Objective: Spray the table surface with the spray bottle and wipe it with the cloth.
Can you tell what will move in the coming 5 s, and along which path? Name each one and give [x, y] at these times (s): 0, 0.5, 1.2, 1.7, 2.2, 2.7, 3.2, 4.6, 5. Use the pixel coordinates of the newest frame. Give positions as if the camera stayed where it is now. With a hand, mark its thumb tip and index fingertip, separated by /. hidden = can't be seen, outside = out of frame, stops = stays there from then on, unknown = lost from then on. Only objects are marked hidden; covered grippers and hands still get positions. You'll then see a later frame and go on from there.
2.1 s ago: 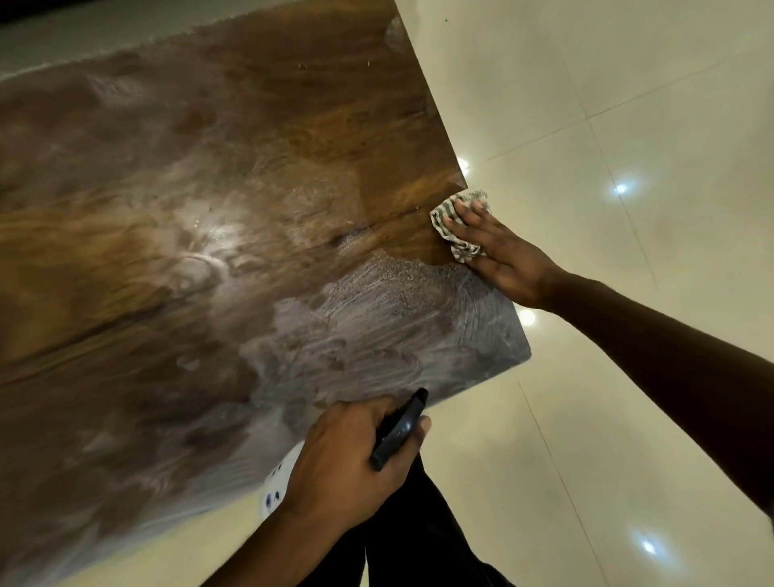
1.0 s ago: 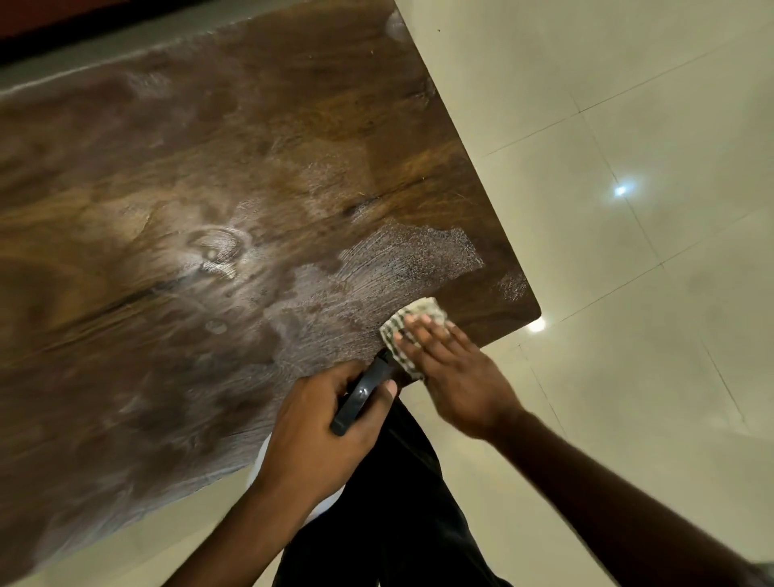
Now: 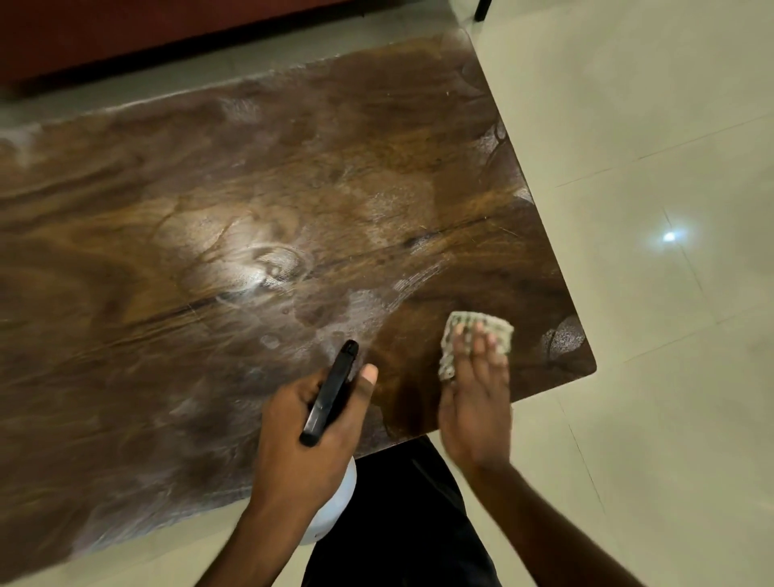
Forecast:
checkered cloth: [475, 339] [500, 205] [452, 122] [401, 152] [286, 202] [298, 74] [429, 37] [432, 327] [340, 431]
white spray bottle with black nozzle: [324, 436] [316, 372] [323, 284] [246, 212] [214, 206] [175, 216] [170, 228] outside outside
left hand: [373, 372]/[340, 430] [360, 315]/[349, 342] [357, 223]/[347, 259] [286, 160]/[266, 202] [249, 156]/[248, 191] [218, 168]/[213, 193] [214, 182]/[205, 210] outside outside
right hand: [442, 391]/[448, 339] [472, 238]/[491, 198] [424, 170]/[428, 125] [415, 185]/[395, 144] [320, 244]/[284, 219] [288, 112]/[286, 70] [418, 59]/[430, 24] [431, 361]/[425, 312] [378, 459]/[344, 423]

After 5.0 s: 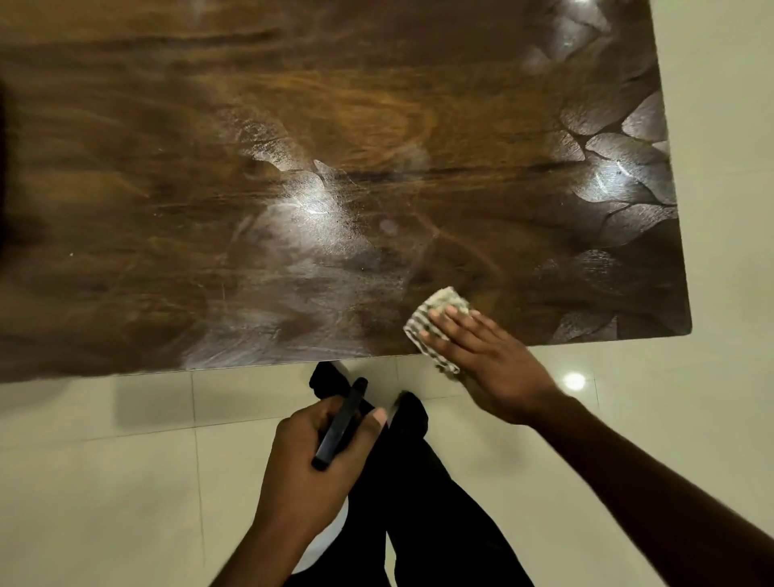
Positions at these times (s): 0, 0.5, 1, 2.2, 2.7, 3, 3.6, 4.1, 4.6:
checkered cloth: [437, 324] [307, 320] [483, 203] [337, 212] [293, 132] [443, 28] [304, 18] outside outside
white spray bottle with black nozzle: [331, 464] [288, 439] [246, 389] [250, 236] [257, 142] [269, 93] [270, 82] [209, 88] [95, 57]
left hand: [379, 412]/[354, 449] [341, 388]/[333, 403] [295, 333]/[290, 359] [308, 192]/[297, 214] [306, 99]/[302, 119] [312, 46]/[304, 82] [311, 44]/[306, 76] [254, 49]/[247, 72] outside/[119, 56]
right hand: [467, 357]/[444, 317] [303, 371]/[293, 321] [430, 233]/[459, 195] [368, 233]/[348, 193] [303, 185]/[286, 145] [450, 50]/[457, 15] [334, 37]/[311, 2] [303, 30]/outside [376, 27]/outside

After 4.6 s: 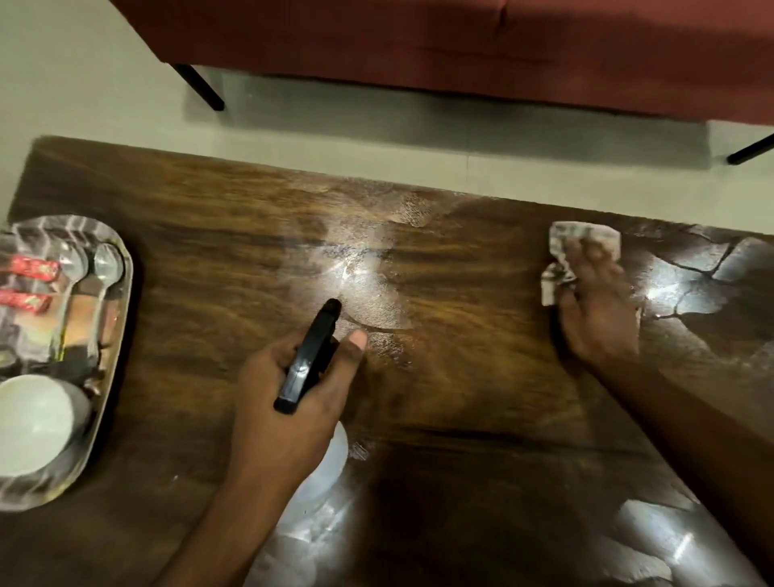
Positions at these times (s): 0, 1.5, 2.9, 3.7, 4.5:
checkered cloth: [578, 252] [536, 306] outside outside [133, 563]
white spray bottle with black nozzle: [310, 405] outside outside outside outside
left hand: [363, 332]/[329, 388] [231, 543]/[217, 578] outside outside outside
right hand: [563, 284]/[575, 242] [522, 337]/[530, 292] outside outside outside/[122, 567]

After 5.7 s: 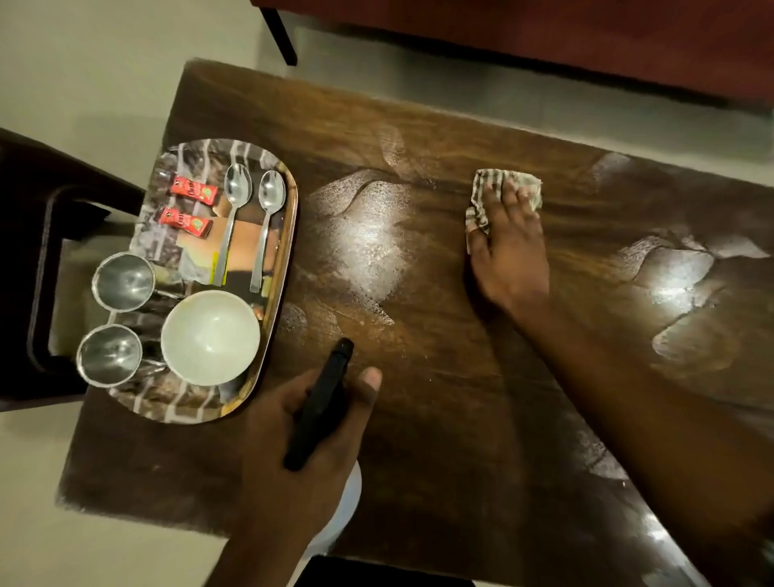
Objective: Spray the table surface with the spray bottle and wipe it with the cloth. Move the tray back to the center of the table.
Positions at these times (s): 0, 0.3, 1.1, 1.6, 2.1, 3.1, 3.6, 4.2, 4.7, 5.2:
checkered cloth: [501, 200] [459, 238] [348, 340] [362, 436] [328, 474] [340, 477] stops
white spray bottle with black nozzle: [321, 445] hidden hidden hidden [236, 509] stops
patterned tray with bowl, cups, spoons and candies: [206, 281] [206, 281] [206, 281] [206, 281] [206, 281] [204, 274] [22, 162] hidden outside [618, 322]

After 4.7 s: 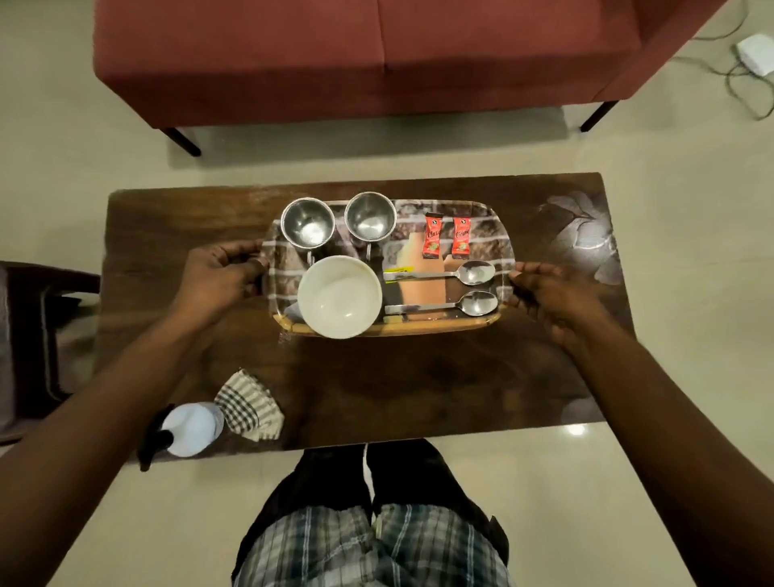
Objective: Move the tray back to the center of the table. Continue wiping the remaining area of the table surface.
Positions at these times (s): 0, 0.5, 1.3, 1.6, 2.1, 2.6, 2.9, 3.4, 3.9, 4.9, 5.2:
checkered cloth: [249, 407] [249, 407] [249, 407] [249, 407] [249, 407] [249, 407] [240, 405] [253, 395] [259, 307] [206, 188] [108, 262]
white spray bottle with black nozzle: [185, 431] [185, 431] [185, 431] [185, 431] [185, 431] [185, 431] [185, 431] [170, 405] [129, 364] [90, 329] [77, 335]
patterned tray with bowl, cups, spoons and candies: [388, 266] [398, 281] [401, 291] [401, 288] [413, 278] stops
left hand: [266, 265]/[275, 250] [309, 278]/[315, 269] [321, 288]/[327, 279] [320, 277]/[319, 271] [245, 314]/[247, 306] [79, 430]/[84, 410] [175, 456]/[171, 395] [168, 381]/[157, 364] [132, 342]/[131, 332] [90, 306]/[85, 301] [74, 318]/[68, 296]
right hand: [510, 278]/[501, 275] [483, 286]/[477, 282] [478, 296]/[476, 290] [478, 289]/[479, 284] [330, 320]/[327, 306] [212, 417]/[209, 384] [239, 427]/[228, 391] [239, 432]/[234, 400] [244, 336]/[243, 309] [182, 206]/[189, 182] [108, 262]/[89, 253]

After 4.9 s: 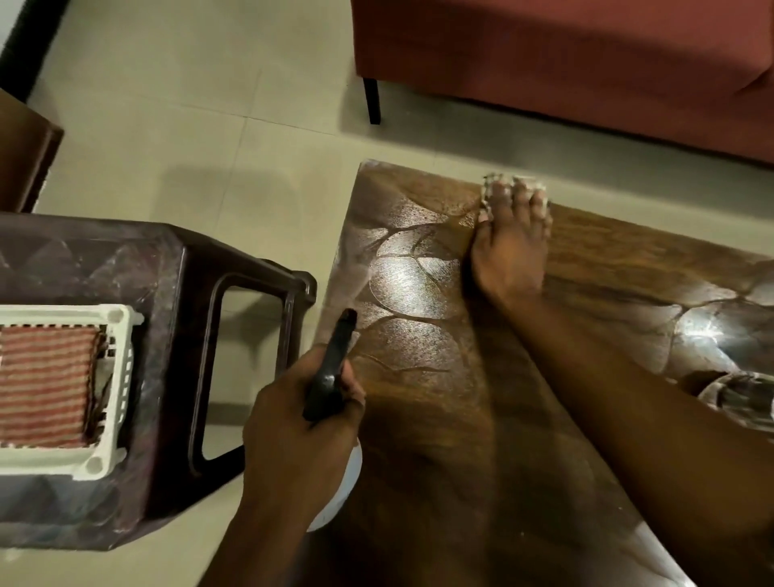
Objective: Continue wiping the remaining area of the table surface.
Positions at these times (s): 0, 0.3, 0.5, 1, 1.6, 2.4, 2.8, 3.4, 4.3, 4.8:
checkered cloth: [513, 196] [333, 274] [371, 157] [482, 274] [589, 398] outside outside [293, 566] [292, 445] [278, 502]
white spray bottle with black nozzle: [330, 418] [308, 430] [289, 466] [315, 512] outside outside outside outside outside outside
left hand: [367, 395]/[361, 383] [346, 420]/[344, 370] [330, 447]/[328, 392] [347, 496]/[355, 442] outside outside outside outside outside outside
right hand: [485, 219]/[500, 180] [355, 285]/[323, 257] [364, 187]/[357, 148] [483, 328]/[467, 282] [549, 426]/[577, 388] outside outside outside [293, 507]/[277, 449] outside/[247, 534]

